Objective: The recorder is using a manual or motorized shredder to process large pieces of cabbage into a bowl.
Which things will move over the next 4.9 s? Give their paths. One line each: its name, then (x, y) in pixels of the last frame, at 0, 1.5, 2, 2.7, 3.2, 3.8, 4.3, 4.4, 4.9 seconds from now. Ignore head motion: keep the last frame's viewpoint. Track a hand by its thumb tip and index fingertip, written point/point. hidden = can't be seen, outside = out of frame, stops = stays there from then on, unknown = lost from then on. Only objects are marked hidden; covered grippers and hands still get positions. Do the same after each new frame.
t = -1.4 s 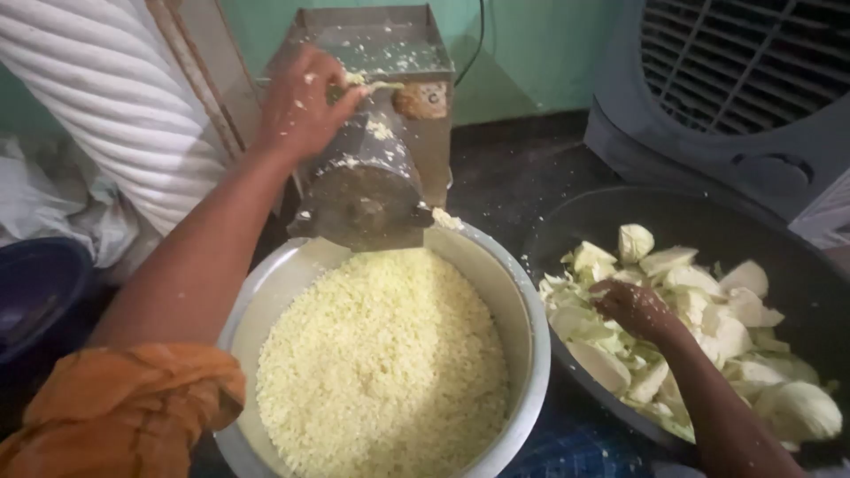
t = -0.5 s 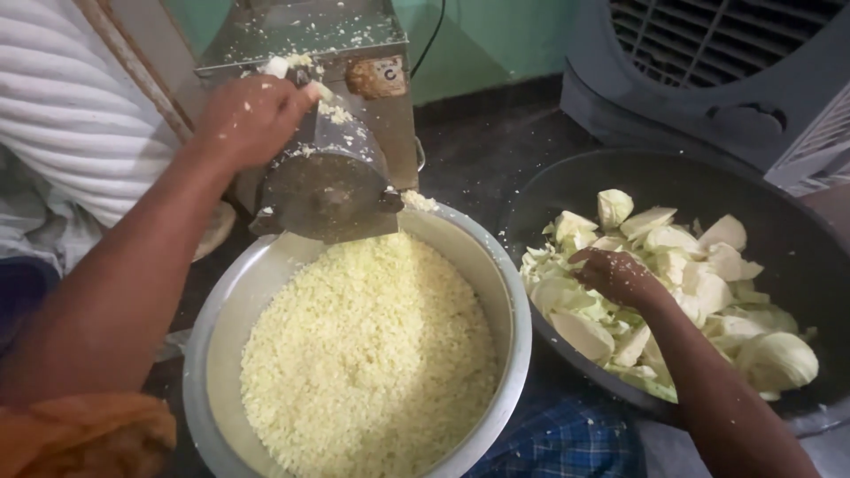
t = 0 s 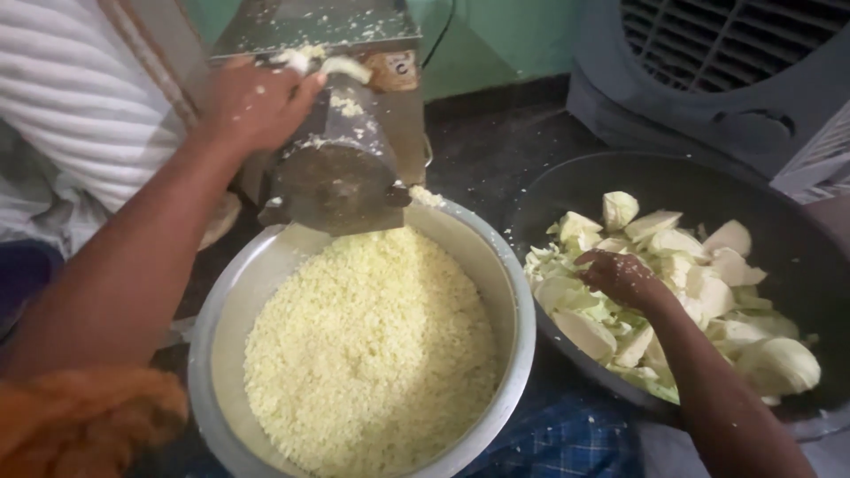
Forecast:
small cabbage chunk: (619, 210) (625, 207) (560, 241) stops
half-round cabbage wedge: hidden hidden (620, 220) (401, 40) (303, 40) hidden hidden hidden hidden
right hand: (583, 276)/(580, 266) (602, 227)/(618, 205) (611, 224)/(629, 204) (416, 25)/outside (310, 15)/outside (329, 127)/(321, 92) (327, 129)/(318, 97) (321, 117)/(325, 106) (315, 135)/(299, 105)

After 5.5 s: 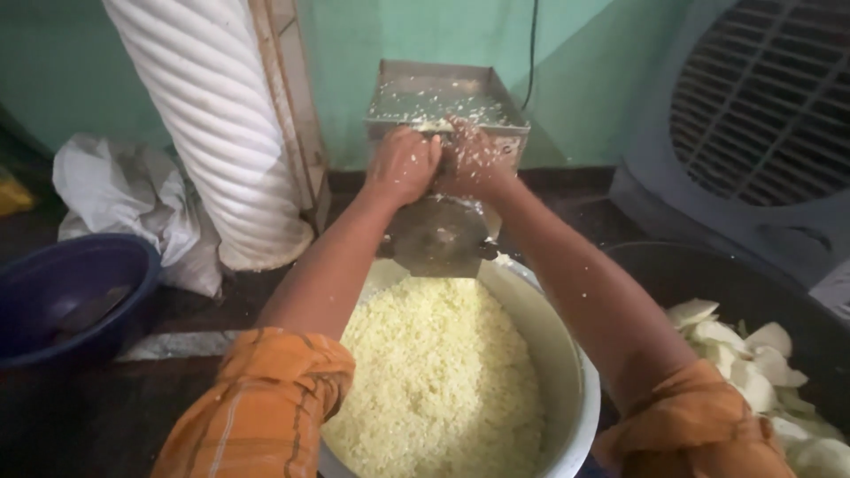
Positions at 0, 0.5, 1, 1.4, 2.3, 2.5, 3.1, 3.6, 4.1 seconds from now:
white cabbage wedge: hidden hidden hidden (793, 376) (434, 157) (429, 154) hidden hidden hidden
large rounded cabbage chunk: outside outside outside outside outside outside outside outside (819, 447)
left hand: (439, 141)/(422, 160) (435, 160)/(429, 159) (543, 219)/(550, 176) outside/(530, 468) (464, 446)/(482, 440) (484, 471)/(482, 457) outside/(470, 471) outside/(457, 474) outside
right hand: (433, 190)/(439, 143) (677, 288)/(672, 279) (759, 464)/(781, 397) (770, 381)/(791, 358) (438, 148)/(436, 142) (438, 138)/(438, 134) (390, 182)/(418, 139) (601, 285)/(617, 267) (796, 467)/(807, 423)

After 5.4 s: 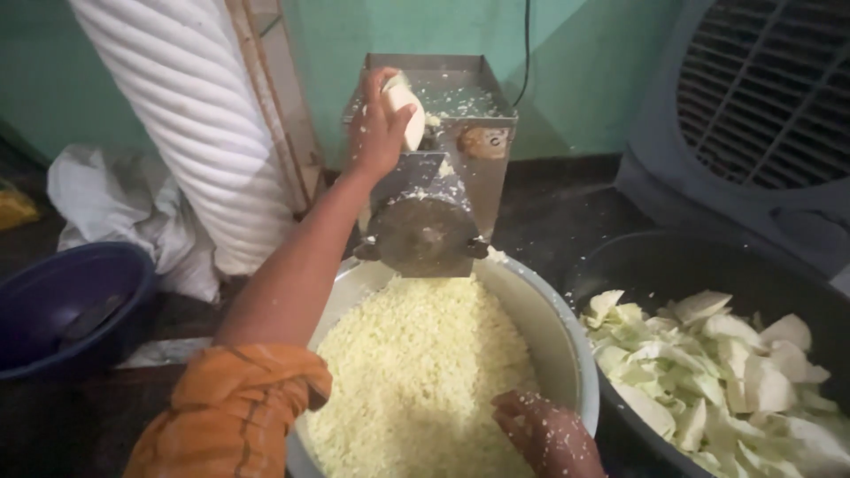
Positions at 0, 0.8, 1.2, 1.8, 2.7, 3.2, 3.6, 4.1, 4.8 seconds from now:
left hand: (413, 108)/(387, 69) (416, 135)/(407, 132) (446, 302)/(444, 260) (419, 477)/(408, 433) outside/(404, 441) (408, 476)/(404, 439) (363, 460)/(370, 432) (368, 473)/(371, 444) (372, 472)/(376, 439)
right hand: (503, 421)/(500, 401) (507, 420)/(504, 406) (503, 413)/(504, 405) (499, 415)/(500, 407) (493, 439)/(499, 426) (509, 274)/(509, 249) (494, 285)/(483, 276) (419, 377)/(406, 330) (414, 413)/(386, 361)

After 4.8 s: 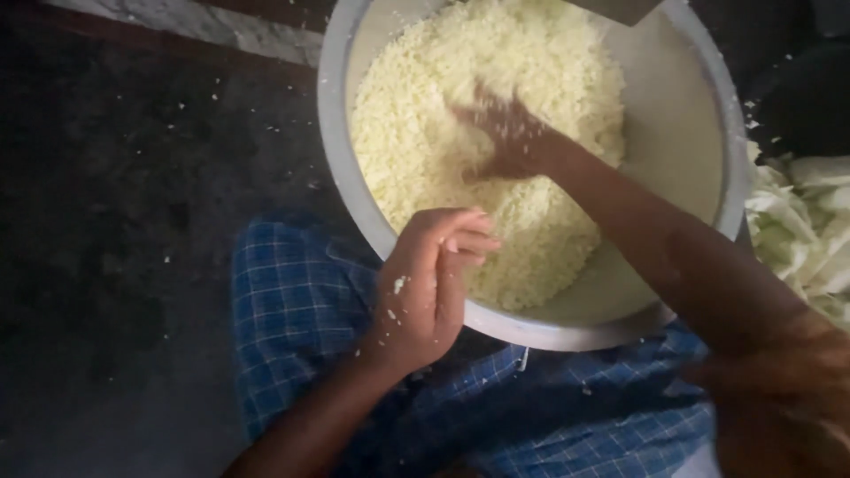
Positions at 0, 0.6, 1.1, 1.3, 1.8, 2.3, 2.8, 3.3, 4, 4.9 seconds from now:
handful of shredded cabbage: hidden hidden hidden hidden hidden hidden (523, 116) outside hidden hidden
left hand: (456, 245)/(475, 209) (458, 239)/(475, 207) (439, 231)/(466, 207) (442, 228)/(468, 208) (437, 228)/(464, 207) (444, 226)/(471, 212) (453, 234)/(476, 218) (440, 229)/(453, 226) (431, 245)/(439, 246) (452, 240)/(473, 222)
right hand: (465, 175)/(451, 101) (592, 103)/(570, 68) (575, 60)/(620, 34) (509, 54)/(534, 8) (536, 122)/(569, 88) (425, 68)/(451, 22) (505, 136)/(520, 101) outside outside (507, 145)/(533, 89)

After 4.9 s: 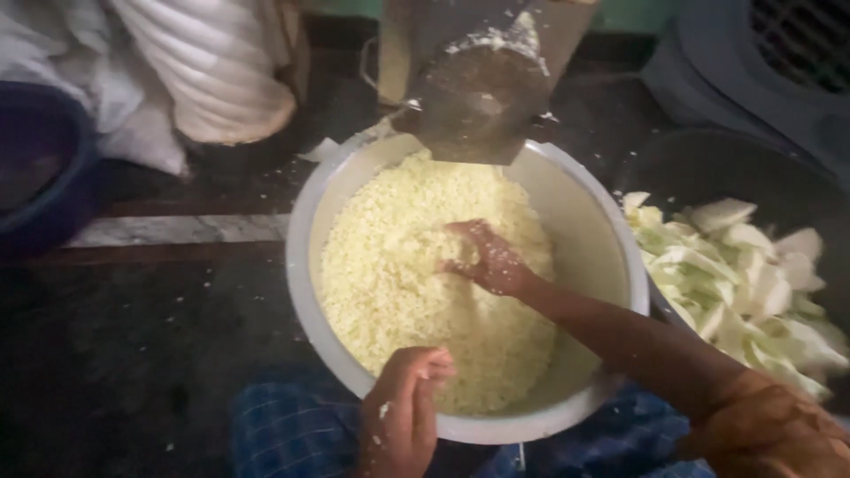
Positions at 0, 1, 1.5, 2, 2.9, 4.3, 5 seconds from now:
handful of shredded cabbage: (452, 248) (543, 136) outside hidden hidden hidden hidden
left hand: (423, 373)/(435, 354) (429, 372)/(436, 356) (440, 372)/(439, 374) unknown
right hand: (447, 274)/(452, 227) (515, 142)/(536, 118) outside (576, 35)/(558, 55) (391, 189)/(409, 165) outside (575, 68)/(563, 84)

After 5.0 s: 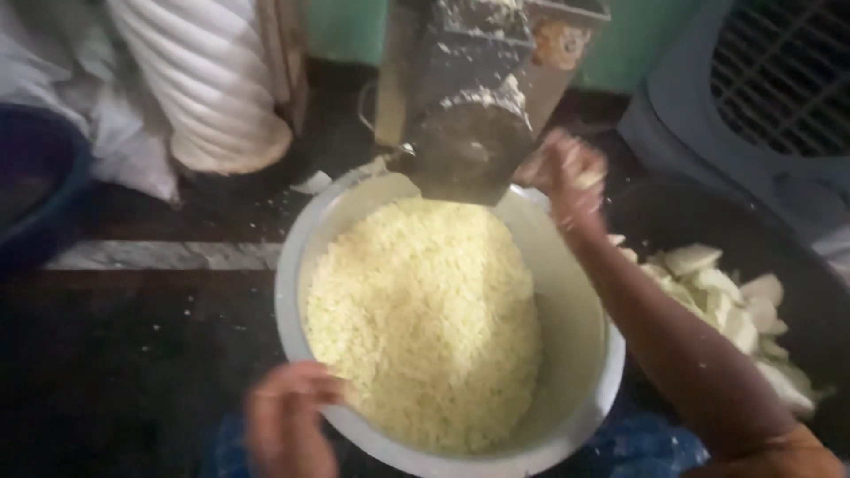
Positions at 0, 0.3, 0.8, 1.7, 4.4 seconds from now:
left hand: (300, 389)/(308, 376) (237, 380)/(236, 371) (277, 348)/(307, 332) (287, 345)/(312, 337) unknown
right hand: (553, 147)/(543, 158) (476, 267)/(472, 250) (503, 329)/(497, 306) (363, 406)/(346, 364) (526, 81)/(530, 73)

